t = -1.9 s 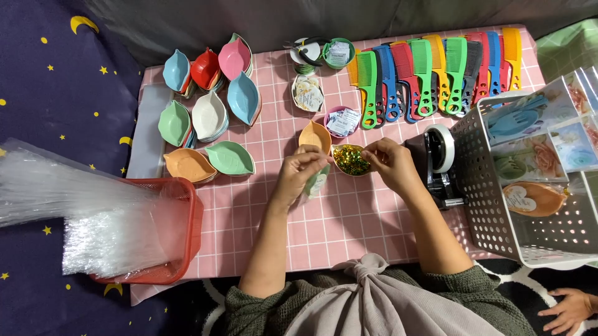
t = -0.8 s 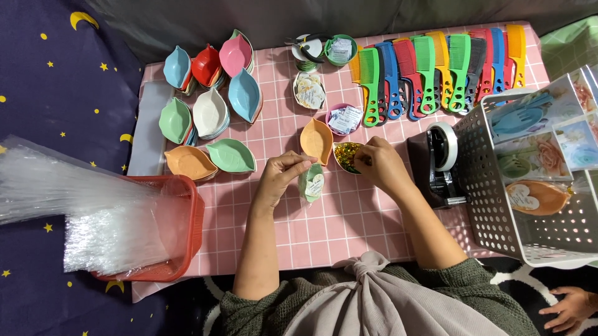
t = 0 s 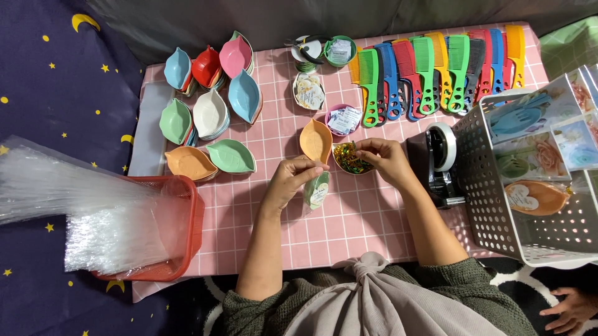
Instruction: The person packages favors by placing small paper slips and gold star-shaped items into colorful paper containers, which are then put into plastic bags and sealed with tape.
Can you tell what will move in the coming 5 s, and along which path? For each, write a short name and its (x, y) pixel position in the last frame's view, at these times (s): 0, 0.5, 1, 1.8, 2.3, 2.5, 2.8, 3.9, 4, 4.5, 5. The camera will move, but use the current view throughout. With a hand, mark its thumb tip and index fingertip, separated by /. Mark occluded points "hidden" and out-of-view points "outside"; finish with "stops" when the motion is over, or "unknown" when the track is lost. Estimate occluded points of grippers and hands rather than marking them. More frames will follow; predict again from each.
green leaf-shaped dish in clear bag: (316, 189) (329, 194) (332, 198) (341, 191) (336, 192) (335, 193) (337, 198) (341, 197) (343, 196) (329, 198) (324, 203)
metallic green twist tie: (353, 152) (345, 169) (332, 173) (334, 169) (332, 171) (334, 170) (336, 171) (335, 172) (334, 173) (323, 182) (315, 187)
left hand: (326, 171)/(330, 166) (329, 172)/(331, 171) (334, 177)/(336, 174) (330, 174)/(332, 167) (322, 173)/(329, 167) (325, 174)/(330, 167) (331, 175)/(335, 167) (330, 175)/(330, 172) (331, 174)/(331, 172) (321, 180)/(322, 177) (312, 185)/(317, 178)
right hand: (354, 156)/(351, 149) (348, 180)/(344, 165) (338, 181)/(335, 160) (339, 172)/(336, 167) (337, 173)/(338, 171) (339, 172)/(340, 171) (341, 170)/(341, 169) (336, 175)/(335, 171) (335, 176)/(335, 172) (328, 196)/(324, 188) (317, 215)/(316, 190)

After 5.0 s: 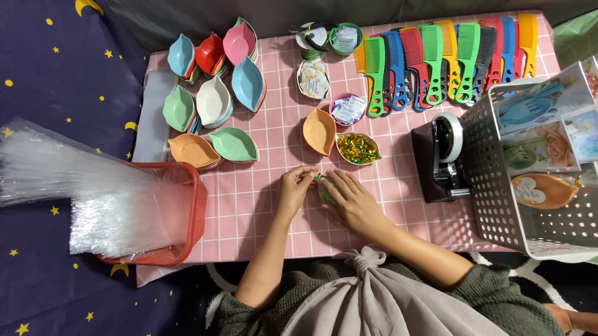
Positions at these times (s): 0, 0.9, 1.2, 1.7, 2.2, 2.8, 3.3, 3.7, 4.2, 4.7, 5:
green leaf-shaped dish in clear bag: (326, 192) (330, 192) (330, 190) (331, 190) (332, 188) (362, 201) (573, 198) (526, 194) stops
metallic green twist tie: (318, 176) (321, 177) (319, 174) (318, 173) (317, 172) (399, 174) (476, 176) (545, 177) stops
left hand: (314, 174)/(320, 167) (317, 173)/(315, 164) (315, 173)/(312, 166) (314, 171)/(311, 165) (312, 167)/(310, 160) (282, 165)/(284, 162) (282, 168)/(285, 163) (281, 170)/(284, 162) (280, 169)/(283, 162) (279, 169)/(281, 162) (234, 198)/(231, 195)
right hand: (320, 204)/(319, 179) (319, 228)/(321, 189) (327, 219)/(326, 191) (346, 210)/(331, 193) (330, 222)/(331, 191) (346, 219)/(351, 176) (544, 191)/outside (545, 180)/(553, 183) outside/(594, 194) (377, 178)/(376, 174) (379, 172)/(377, 172)

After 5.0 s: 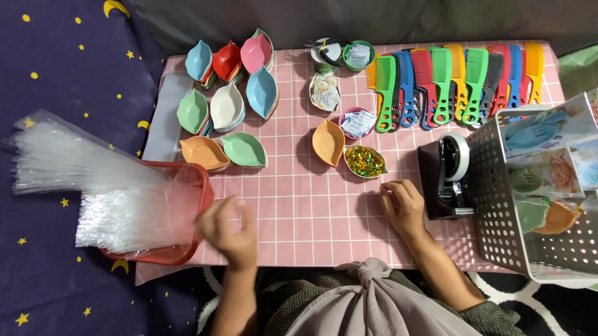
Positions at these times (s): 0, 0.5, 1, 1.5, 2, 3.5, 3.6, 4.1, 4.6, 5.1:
orange leaf-shaped dish: (328, 142) (328, 142) (328, 142) (328, 142) (330, 138) (331, 156) (331, 161) (329, 169) (317, 160) (314, 161)
clear plastic bag: hidden hidden (165, 195) (240, 177) (300, 161) (321, 192) (323, 192) (326, 185) (316, 178) (314, 178)
left hand: (241, 202)/(239, 199) (166, 207)/(146, 210) (152, 212)/(154, 208) (229, 200)/(227, 196) (299, 156)/(301, 156) (321, 175)/(319, 168) (323, 174)/(321, 168) (320, 172)/(322, 160) (305, 164)/(310, 158) (302, 165)/(307, 160)
right hand: (383, 186)/(382, 185) (377, 190)/(377, 187) (352, 142)/(353, 140) (340, 127)/(336, 120) (342, 125)/(341, 121) (342, 135)/(335, 129) (340, 139)/(334, 135) (337, 148)/(330, 144) (358, 103)/(355, 101) (371, 115)/(371, 112)

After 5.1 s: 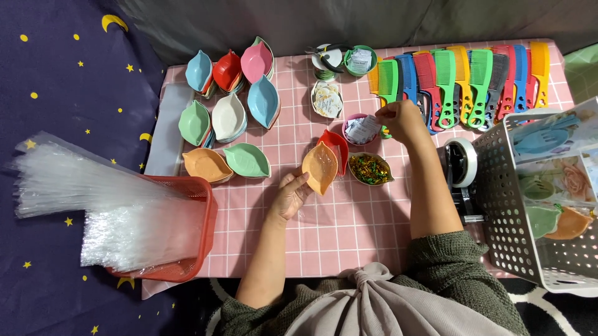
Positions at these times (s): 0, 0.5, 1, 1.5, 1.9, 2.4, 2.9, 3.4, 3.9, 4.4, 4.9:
orange leaf-shaped dish: (320, 168) (329, 171) (335, 178) (334, 180) (332, 188) (333, 191) (331, 189) (333, 188) (334, 186) (338, 191) (345, 197)
clear plastic bag: (320, 186) (328, 188) (331, 192) (331, 192) (331, 188) (332, 184) (330, 178) (332, 177) (333, 177) (336, 182) (342, 188)
small white paper slip: (371, 123) (333, 139) (336, 163) (334, 174) (332, 183) (332, 187) (330, 183) (330, 185) (333, 184) (335, 190) (342, 195)
left hand: (307, 173)/(312, 167) (318, 175)/(319, 170) (331, 175)/(330, 176) (325, 178)/(323, 178) (322, 169)/(326, 171) (326, 170)/(332, 163) (316, 166)/(325, 158) (319, 167)/(326, 160) (313, 166)/(318, 158) (313, 168)/(322, 161) (326, 175)/(321, 161)
right hand: (376, 120)/(376, 116) (344, 139)/(336, 132) (344, 160)/(341, 160) (341, 162)/(338, 159) (339, 162)/(335, 163) (342, 169)/(341, 164) (345, 157)/(346, 137) (341, 162)/(339, 159) (351, 158)/(350, 157) (350, 164)/(354, 150) (341, 169)/(346, 166)

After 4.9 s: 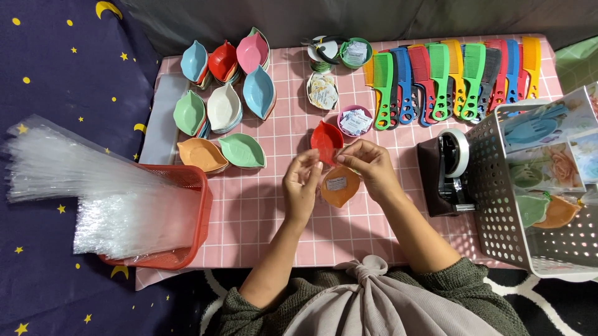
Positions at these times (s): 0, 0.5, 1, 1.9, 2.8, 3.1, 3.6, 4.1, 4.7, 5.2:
clear plastic bag: (336, 177) (334, 175) (336, 178) (335, 180) (330, 180) (332, 181) (334, 183) (334, 185) (332, 182) (328, 187)
left hand: (321, 164)/(316, 150) (317, 164)/(316, 161) (322, 163)/(321, 159) (320, 166)/(317, 157) (314, 173)/(311, 166) (317, 166)/(316, 164) (320, 167)/(319, 164) (323, 174)/(320, 166) (320, 173)/(319, 170) (316, 168)/(316, 170)
right hand: (335, 158)/(340, 156) (330, 168)/(336, 167) (331, 166)/(339, 163) (332, 167)/(339, 163) (332, 167)/(339, 164) (331, 169)/(338, 165) (328, 169)/(328, 162) (328, 170)/(326, 161) (328, 173)/(326, 159) (322, 174)/(319, 168)

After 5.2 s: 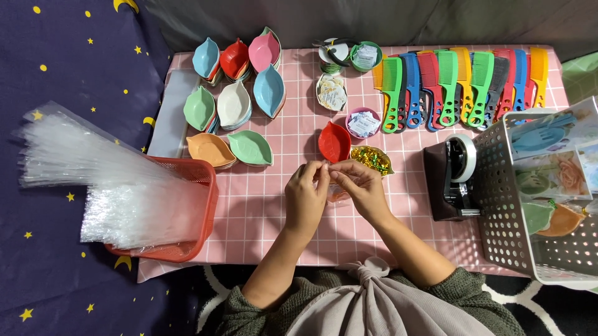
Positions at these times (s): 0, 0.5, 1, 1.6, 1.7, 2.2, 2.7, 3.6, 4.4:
left hand: (324, 167)/(324, 169) (330, 169)/(330, 166) (331, 176)/(329, 169) (327, 174)/(325, 172) (327, 172)/(326, 172) (328, 170)/(328, 171) (332, 176)/(328, 171) (325, 169)/(324, 175) (334, 176)/(330, 174)

